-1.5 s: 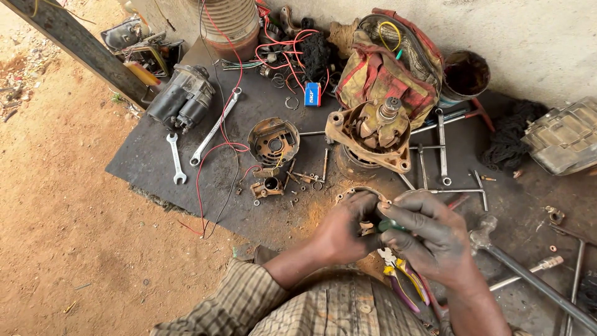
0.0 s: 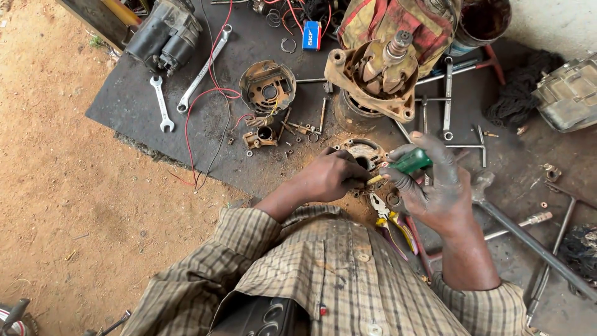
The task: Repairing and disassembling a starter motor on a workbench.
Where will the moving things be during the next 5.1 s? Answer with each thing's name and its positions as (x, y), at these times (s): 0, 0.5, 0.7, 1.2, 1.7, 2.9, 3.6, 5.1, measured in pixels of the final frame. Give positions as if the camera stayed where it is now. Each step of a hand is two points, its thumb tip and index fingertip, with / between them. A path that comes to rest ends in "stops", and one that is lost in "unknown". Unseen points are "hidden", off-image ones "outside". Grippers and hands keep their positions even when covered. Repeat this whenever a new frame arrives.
green-handled screwdriver: (407, 165) (403, 162) (404, 161) (385, 178) (377, 191) (381, 181) (382, 182) (386, 165)
left hand: (359, 187)/(368, 178) (359, 188)/(367, 178) (358, 189)/(367, 181) (352, 182)/(359, 174) (320, 160)/(321, 149) (261, 145)/(295, 138) (291, 134)/(313, 133) (377, 182)/(384, 166)
right hand: (384, 172)/(416, 132) (374, 168)/(414, 130) (376, 163)/(418, 125) (389, 179)/(397, 154) (383, 213)/(372, 181) (382, 199)/(380, 170) (390, 199)/(390, 175) (387, 170)/(382, 146)

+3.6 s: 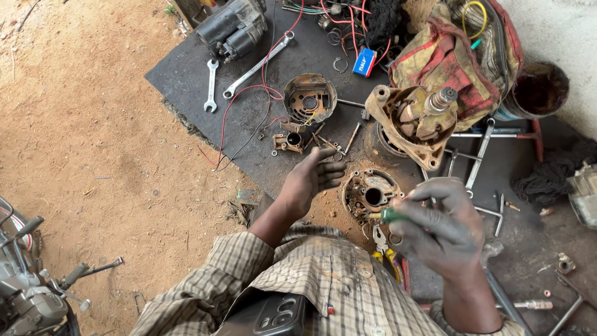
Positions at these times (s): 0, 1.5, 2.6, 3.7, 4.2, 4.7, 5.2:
green-handled screwdriver: (390, 216) (398, 201) (396, 209) (393, 211) (403, 205) (397, 204) (397, 201)
round rusty end housing with centre bore: (371, 195) (375, 198) (378, 196) (380, 195) (385, 203) (382, 197) (379, 197)
left hand: (315, 148)/(336, 151) (385, 215)/(396, 201) (389, 226)/(401, 207) (383, 221)/(415, 165) (400, 226)/(413, 181) (395, 216)/(400, 172) (396, 221)/(408, 183)
right hand: (393, 234)/(399, 211) (397, 205)/(398, 182) (385, 226)/(393, 195) (399, 218)/(394, 198) (409, 213)/(413, 189) (396, 215)/(398, 193) (400, 204)/(400, 182)

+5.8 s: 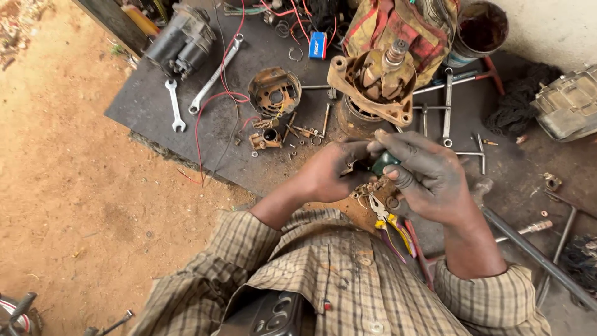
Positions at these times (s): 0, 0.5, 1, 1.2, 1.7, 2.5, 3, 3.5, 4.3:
left hand: (372, 182)/(381, 154) (380, 189)/(379, 162) (380, 190)/(383, 166) (367, 195)/(374, 175) (355, 192)/(361, 182) (382, 189)/(385, 148) (375, 186)/(378, 166) (369, 188)/(378, 167) (371, 190)/(379, 165)
right hand: (382, 169)/(379, 133) (381, 173)/(375, 147) (375, 190)/(377, 155) (373, 192)/(374, 157) (374, 185)/(380, 157) (385, 166)/(380, 144) (383, 166)/(377, 136) (380, 175)/(367, 151) (378, 185)/(370, 152)

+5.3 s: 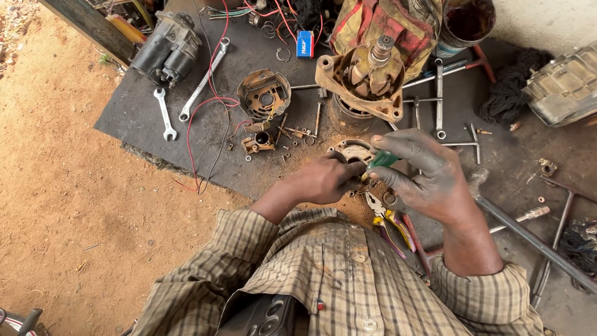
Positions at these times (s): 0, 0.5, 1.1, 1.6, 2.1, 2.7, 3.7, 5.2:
green-handled screwdriver: (381, 161) (376, 167) (376, 170) (381, 163) (369, 165) (376, 168) (441, 137) (357, 149)
round rusty end housing with centre bore: (355, 161) (355, 162) (357, 161) (358, 162) (353, 165) (356, 166) (356, 162) (342, 170)
left hand: (357, 186)/(362, 171) (356, 187)/(364, 170) (356, 189)/(364, 175) (378, 189)/(364, 170) (374, 188)/(366, 159) (381, 190)/(375, 156) (354, 189)/(354, 188) (327, 173)/(333, 164)
right hand: (372, 175)/(378, 139) (370, 182)/(371, 149) (374, 183)/(378, 152) (380, 174)/(382, 140) (365, 180)/(364, 149) (369, 193)/(370, 154) (443, 141)/(469, 103) (352, 160)/(359, 128)

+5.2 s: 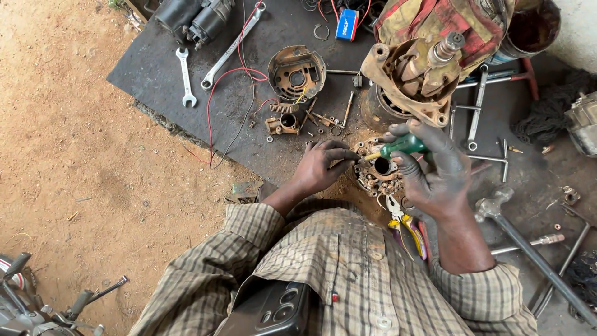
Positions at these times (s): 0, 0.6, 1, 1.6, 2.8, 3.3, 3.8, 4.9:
green-handled screwdriver: (401, 147) (383, 153) (367, 155) (392, 142) (404, 125) (397, 131) (398, 138) (388, 136)
yellow and purple handled pliers: (402, 222) (402, 222) (402, 222) (402, 222) (539, 172) (549, 121) (473, 130) (440, 198)
round rusty end housing with centre bore: (381, 166) (375, 165) (369, 166) (380, 149) (384, 166) stops
left hand: (349, 165)/(355, 157) (359, 184)/(348, 132) (368, 205)/(354, 140) (379, 172)/(387, 116) (424, 150)/(419, 126) (414, 154)/(413, 138) (414, 163)/(415, 147) (393, 113)/(398, 77)
right hand: (392, 157)/(410, 125) (419, 126)/(401, 144) (428, 140)/(402, 166) (414, 124)/(376, 105) (504, 218)/(532, 180) (485, 153)/(528, 80) (464, 171)/(476, 102) (395, 127)/(393, 110)

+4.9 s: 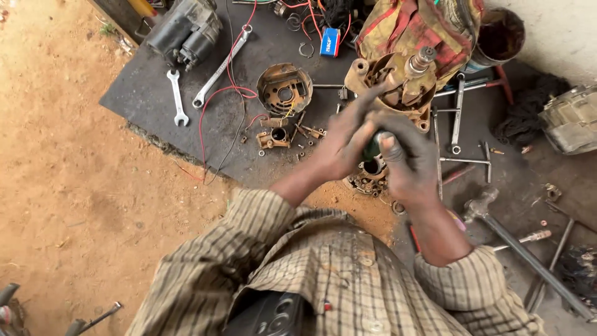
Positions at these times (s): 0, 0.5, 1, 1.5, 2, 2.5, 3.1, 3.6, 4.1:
green-handled screwdriver: (372, 147) (370, 162) (360, 154) (363, 147) (361, 145) (364, 140) (374, 126) (374, 140) (380, 140)
left hand: (376, 125)/(380, 88) (368, 200)/(347, 129) (368, 200)/(355, 139) (365, 194)/(349, 125) (373, 166)/(382, 138) (374, 162)/(380, 123) (365, 156)/(377, 123) (345, 161)/(350, 151) (349, 162)/(352, 154)
right hand: (378, 139)/(376, 121) (405, 138)/(388, 152) (379, 142)/(381, 163) (350, 138)/(353, 145) (395, 157)/(380, 145) (394, 156)/(373, 140) (393, 153)/(372, 136) (379, 153)/(377, 121) (369, 148)/(390, 119)

